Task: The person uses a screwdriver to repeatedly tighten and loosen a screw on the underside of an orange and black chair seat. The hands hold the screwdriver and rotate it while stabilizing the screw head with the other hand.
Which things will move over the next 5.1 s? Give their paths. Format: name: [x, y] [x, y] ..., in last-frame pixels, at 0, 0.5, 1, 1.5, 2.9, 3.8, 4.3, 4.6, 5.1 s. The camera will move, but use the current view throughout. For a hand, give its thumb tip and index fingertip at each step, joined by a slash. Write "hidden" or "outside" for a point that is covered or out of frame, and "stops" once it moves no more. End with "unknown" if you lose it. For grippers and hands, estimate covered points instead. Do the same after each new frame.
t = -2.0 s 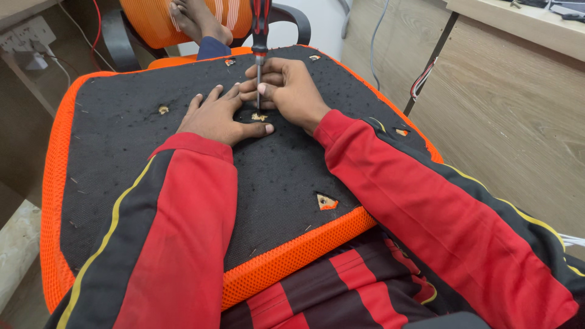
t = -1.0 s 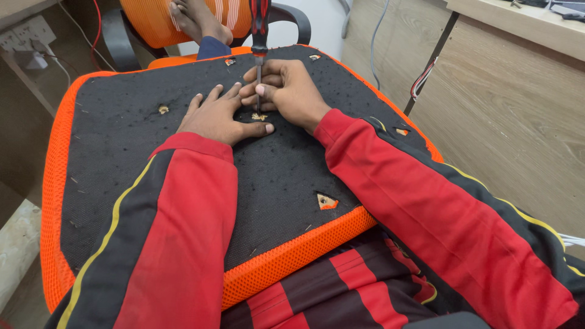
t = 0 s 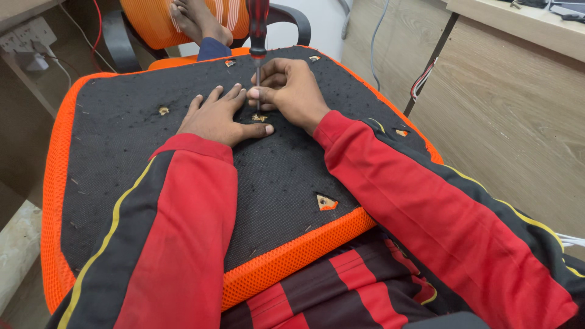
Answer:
left hand: [273, 135]/[249, 92] [271, 134]/[252, 98] [273, 134]/[249, 92] [271, 135]/[251, 98] [273, 135]/[250, 91] [273, 135]/[248, 90] [270, 135]/[254, 103] [271, 135]/[252, 101] [274, 135]/[251, 94]

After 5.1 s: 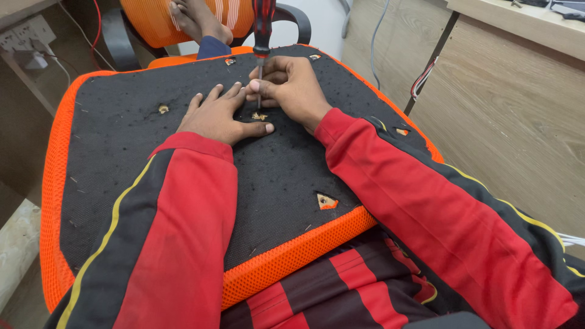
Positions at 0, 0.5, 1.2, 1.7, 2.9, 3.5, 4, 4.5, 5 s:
red and black screwdriver: [261, 48] [250, 48] [234, 107] [245, 76] [263, 48] stops
left hand: [274, 133]/[251, 93] [272, 133]/[250, 94] [251, 106]/[239, 88] [259, 105]/[264, 86] [238, 106]/[223, 85] stops
right hand: [258, 82]/[254, 76] [263, 81]/[253, 73] [264, 106]/[252, 98] [236, 99]/[232, 89] [258, 83]/[252, 75] [257, 83]/[250, 76] [255, 85]/[255, 79] [257, 86]/[247, 77] [252, 88]/[251, 82]

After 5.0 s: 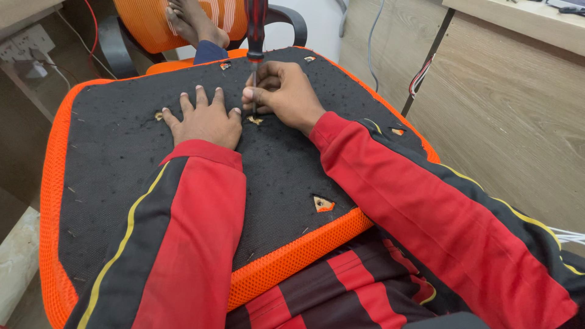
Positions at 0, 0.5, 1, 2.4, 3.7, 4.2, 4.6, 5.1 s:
right hand: [248, 91]/[247, 86] [254, 88]/[244, 81] [251, 87]/[246, 83] [253, 87]/[240, 78] [250, 88]/[244, 81] [264, 84]/[248, 76] [254, 85]/[242, 77] [250, 88]/[247, 83]

